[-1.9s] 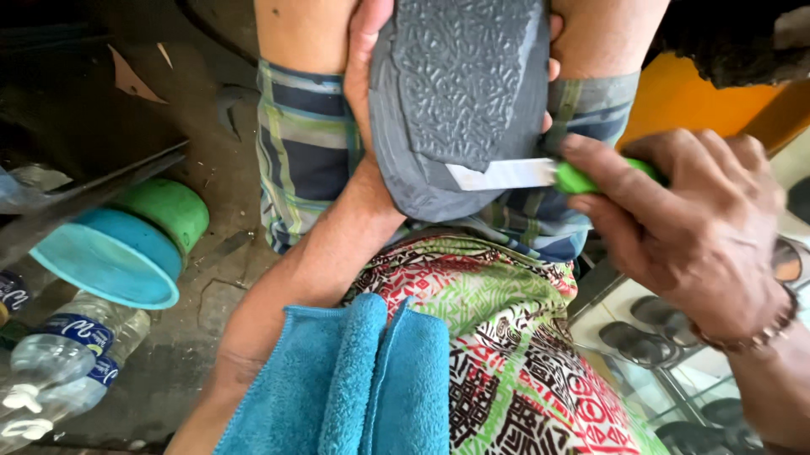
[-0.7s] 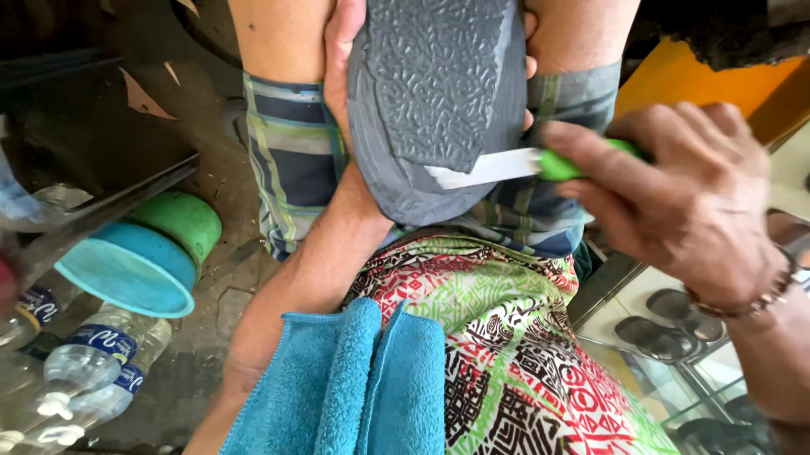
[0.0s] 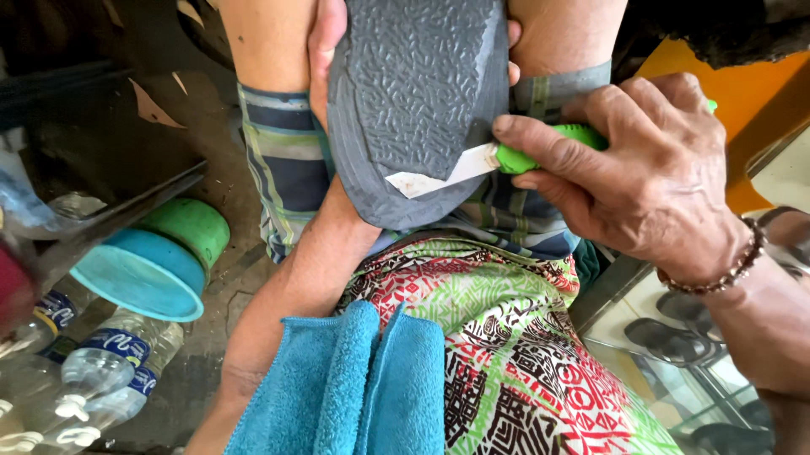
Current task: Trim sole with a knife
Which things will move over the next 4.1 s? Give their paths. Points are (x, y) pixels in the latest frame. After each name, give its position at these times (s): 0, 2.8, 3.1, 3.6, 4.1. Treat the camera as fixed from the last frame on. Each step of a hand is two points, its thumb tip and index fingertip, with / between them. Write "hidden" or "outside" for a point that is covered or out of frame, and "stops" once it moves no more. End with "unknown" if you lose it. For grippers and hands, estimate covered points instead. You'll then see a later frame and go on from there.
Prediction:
dark grey rubber-soled sandal: (420, 76) (480, 70) (470, 76) (463, 80) (470, 78)
green utility knife: (525, 154) (648, 143) (632, 167) (606, 193) (577, 210)
left hand: (335, 6)/(489, 9) outside outside outside/(474, 1) outside/(480, 3)
right hand: (520, 176)/(499, 121) (645, 165)/(657, 85) (628, 194)/(647, 120) (601, 218)/(627, 153) (571, 231)/(599, 174)

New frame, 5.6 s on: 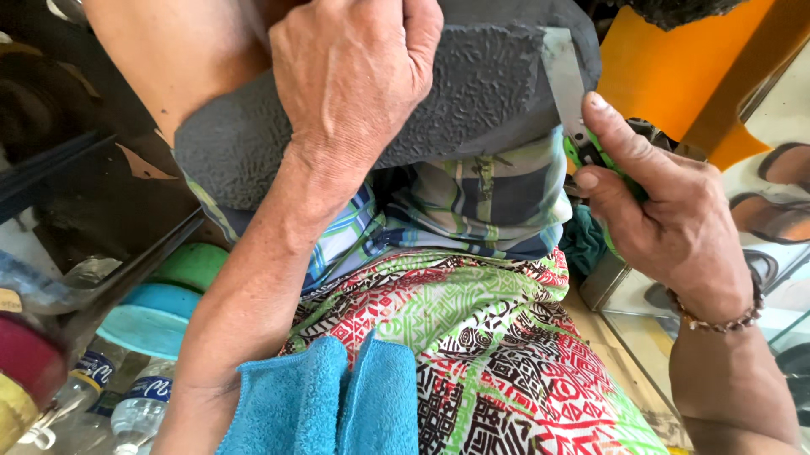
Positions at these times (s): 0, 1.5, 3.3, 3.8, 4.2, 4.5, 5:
dark grey rubber-soled sandal: (399, 99) (409, 88) (396, 109) (401, 108) (397, 110) (403, 105) (390, 114)
green utility knife: (585, 149) (535, 160) hidden hidden hidden hidden hidden
large wooden-handled knife: hidden hidden hidden hidden hidden outside (709, 20)
left hand: outside/(384, 27) outside/(376, 16) (535, 43)/(562, 52) (564, 68)/(586, 51) (567, 65)/(597, 56) (575, 77)/(612, 56) (553, 90)/(573, 73)
right hand: (585, 175)/(595, 104) (530, 186)/(556, 120) unknown

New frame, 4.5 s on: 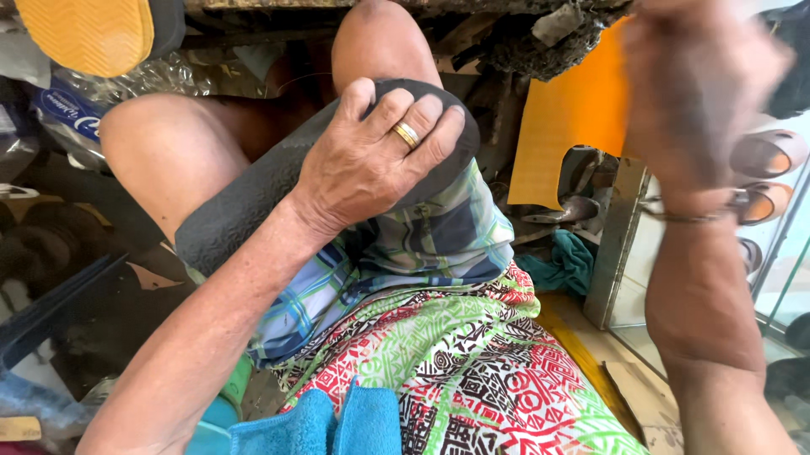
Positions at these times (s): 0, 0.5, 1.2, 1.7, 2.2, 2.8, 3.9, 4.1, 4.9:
dark grey rubber-soled sandal: (323, 171) (318, 179) (317, 188) (309, 202) (314, 182) (324, 175) (326, 166) (328, 164) (333, 162)
large wooden-handled knife: (690, 88) (533, 73) (590, 20) (651, 48) (530, 79) (615, 53) (545, 208) (544, 201) (529, 169)
left hand: (434, 128)/(456, 111) (429, 140)/(439, 126) (447, 142)/(419, 132) (442, 140)/(394, 145) (405, 125)/(365, 122) (377, 115)/(360, 139) (289, 94)/(281, 101) (292, 95)/(284, 96) (294, 96)/(283, 69)
right hand: (647, 15)/(669, 25) (516, 80)/(522, 70) outside/(543, 4) (624, 24)/(640, 20) (519, 71)/(520, 72) (603, 42)/(622, 63) (508, 188)/(535, 186) (514, 184)/(536, 179) (508, 152)/(534, 147)

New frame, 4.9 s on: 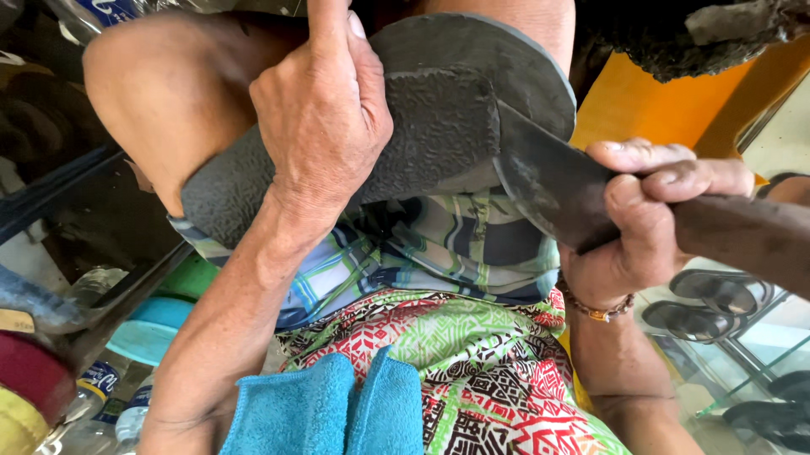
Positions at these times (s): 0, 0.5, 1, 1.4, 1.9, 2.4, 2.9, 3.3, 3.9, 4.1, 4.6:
dark grey rubber-soled sandal: (386, 129) (398, 127) (396, 125) (396, 124) (406, 137) (471, 217) (454, 208) (443, 198) (381, 171) (381, 166) (376, 165)
large wooden-handled knife: (652, 212) (666, 185) (648, 256) (648, 234) (648, 187) (727, 287) (717, 294) (708, 313) (627, 266) (672, 255) (668, 256)
left hand: (353, 30)/outside (357, 25)/outside (362, 22)/(351, 45) (365, 22)/(351, 34) (374, 44)/(369, 29) (540, 212)/(473, 206) (548, 203)/(462, 218) (551, 201)/(463, 207) (514, 202)/(432, 177) (515, 192)/(433, 176) (489, 182)/(431, 173)
right hand: (629, 181)/(669, 185) (643, 155)/(682, 155) (628, 227)/(659, 224) (619, 200)/(651, 198) (623, 163)/(662, 155) (691, 248)/(733, 247) (669, 249)/(735, 267) (668, 278)/(707, 272) (583, 256)/(619, 237) (668, 246)/(692, 228) (646, 236)/(684, 231)

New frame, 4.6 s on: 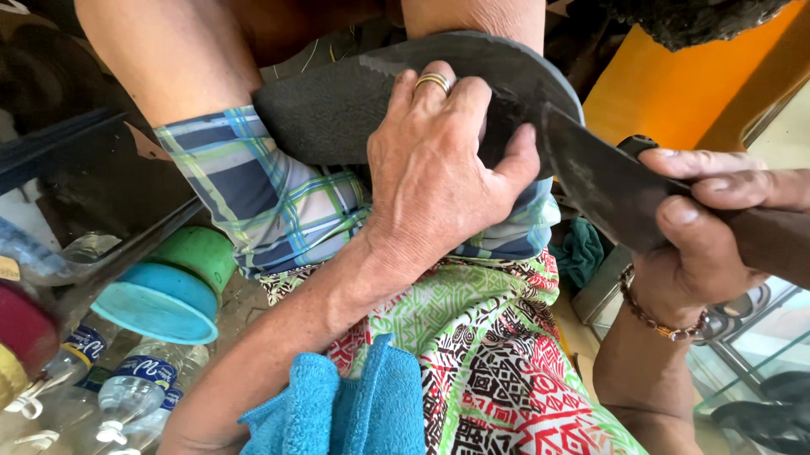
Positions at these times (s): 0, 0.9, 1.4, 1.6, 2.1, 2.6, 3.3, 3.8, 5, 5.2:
dark grey rubber-soled sandal: (415, 107) (426, 112) (413, 121) (414, 117) (411, 117) (413, 112) (418, 112) (412, 109) (431, 107) (432, 110)
large wooden-handled knife: (702, 221) (638, 253) (670, 274) (672, 270) (664, 268) (659, 220) (659, 286) (661, 189) (658, 265) (664, 232)
left hand: (528, 133)/(470, 120) (554, 156)/(541, 144) (532, 183)/(523, 194) (522, 185)/(519, 198) (527, 182)/(515, 199) (520, 191)/(508, 207) (524, 181)/(512, 202) (513, 184)/(507, 199) (521, 167)/(500, 191) (520, 174)/(501, 193)
right hand: (681, 201)/(722, 196) (617, 232)/(650, 228) (656, 257)/(684, 252) (658, 252)/(688, 247) (643, 241)/(673, 244) (625, 180)/(674, 195) (636, 256)/(664, 257) (626, 176)/(633, 158) (628, 236)/(660, 237) (632, 192)/(672, 201)

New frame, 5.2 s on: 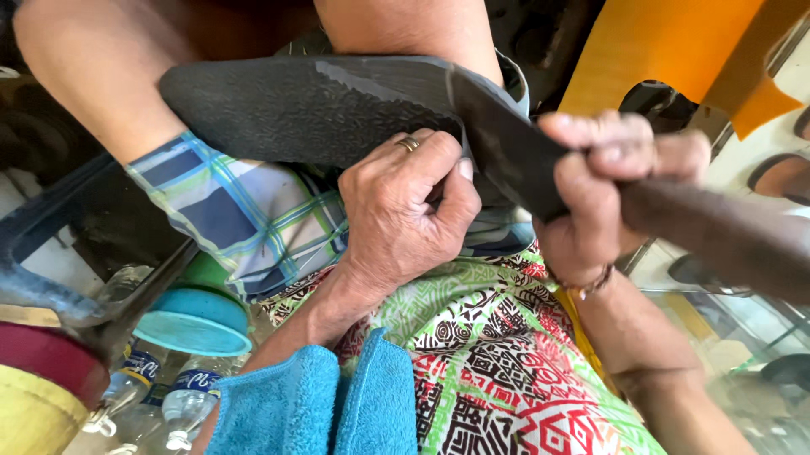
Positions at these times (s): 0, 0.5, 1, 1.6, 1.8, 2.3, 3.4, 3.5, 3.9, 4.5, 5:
dark grey rubber-soled sandal: (348, 111) (359, 109) (352, 97) (348, 105) (342, 107) (349, 102) (358, 104) (356, 103) (347, 61) (372, 57) (367, 54)
large wooden-handled knife: (614, 200) (640, 262) (625, 251) (631, 240) (635, 229) (621, 207) (622, 234) (617, 216) (672, 158) (672, 200) (645, 218)
left hand: (457, 160)/(440, 184) (464, 158)/(445, 185) (455, 143)/(427, 180) (475, 144)/(445, 174) (483, 138)/(447, 167) (465, 144)/(442, 175) (457, 150)/(420, 191) (456, 152)/(418, 193) (503, 113)/(426, 142) (480, 77)/(429, 110) (462, 68)/(414, 108)
right hand: (575, 161)/(619, 165) (602, 240)/(641, 235) (592, 229)/(623, 224) (605, 215)/(637, 208) (609, 206)/(637, 194) (583, 168)/(624, 171) (588, 196)/(623, 193) (584, 181)/(618, 184) (650, 121)/(674, 100) (655, 173)/(687, 161) (616, 183)/(646, 178)

